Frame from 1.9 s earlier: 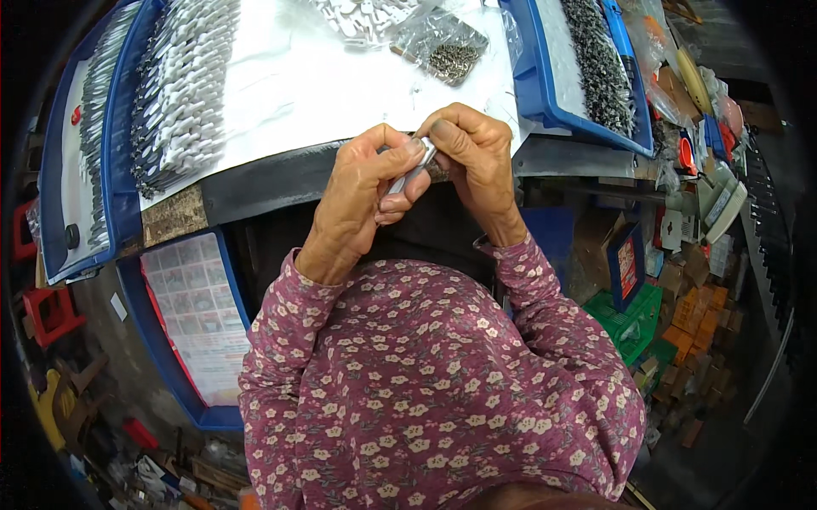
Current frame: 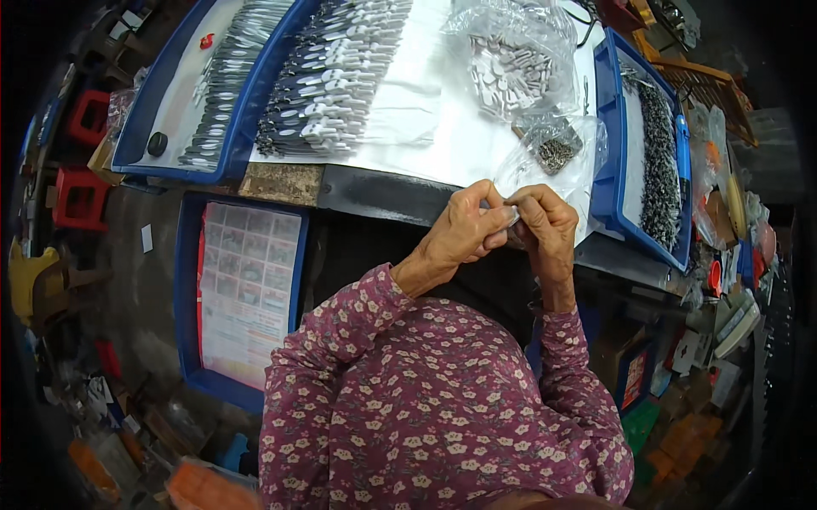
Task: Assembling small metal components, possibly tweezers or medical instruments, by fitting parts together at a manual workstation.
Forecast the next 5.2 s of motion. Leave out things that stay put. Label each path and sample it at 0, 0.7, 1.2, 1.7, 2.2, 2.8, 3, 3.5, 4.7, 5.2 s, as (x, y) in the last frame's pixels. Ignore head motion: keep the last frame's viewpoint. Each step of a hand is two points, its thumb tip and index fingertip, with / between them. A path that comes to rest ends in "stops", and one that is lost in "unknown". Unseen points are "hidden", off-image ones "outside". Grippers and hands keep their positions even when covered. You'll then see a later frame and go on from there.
metal tweezers with white end: (511, 218) (393, 126) (354, 43) hidden hidden hidden hidden hidden hidden hidden
slim silver metal blade: hidden hidden hidden hidden hidden hidden hidden hidden (186, 114) (272, 95)
left hand: (515, 211)/(500, 218) (386, 121)/(393, 106) (189, 108)/(190, 98) (204, 103)/(210, 97) (209, 107)/(215, 98) (202, 116)/(207, 95) (200, 119)/(201, 103) (207, 119)/(206, 108) (176, 120)/(168, 120) (264, 107)/(263, 103)
right hand: (524, 201)/(512, 203) (417, 129)/(410, 112) (371, 32)/(371, 27) (356, 39)/(358, 32) (386, 48)/(383, 42) (572, 171)/(572, 164) (591, 181)/(590, 175) (609, 162)/(603, 157) (601, 160)/(595, 155) (642, 173)/(636, 167)

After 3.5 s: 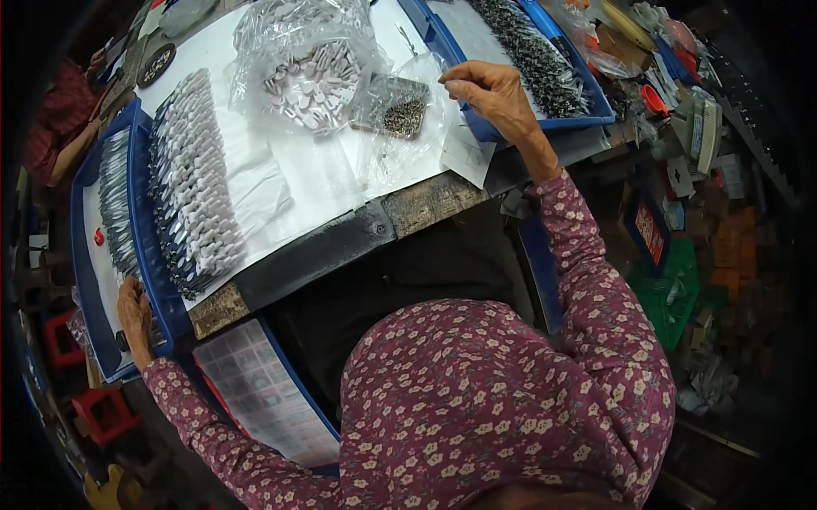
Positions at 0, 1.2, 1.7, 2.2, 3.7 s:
slim silver metal blade: hidden (124, 304) (150, 274) (259, 267) (292, 283)
left hand: (142, 292)/(136, 285) (121, 314)/(116, 318) (151, 287)/(150, 284) (216, 276)/(211, 278) (260, 254)/(265, 272)
right hand: (452, 86)/(446, 85) (446, 89)/(440, 88) (495, 69)/(487, 67) (527, 44)/(522, 41) outside

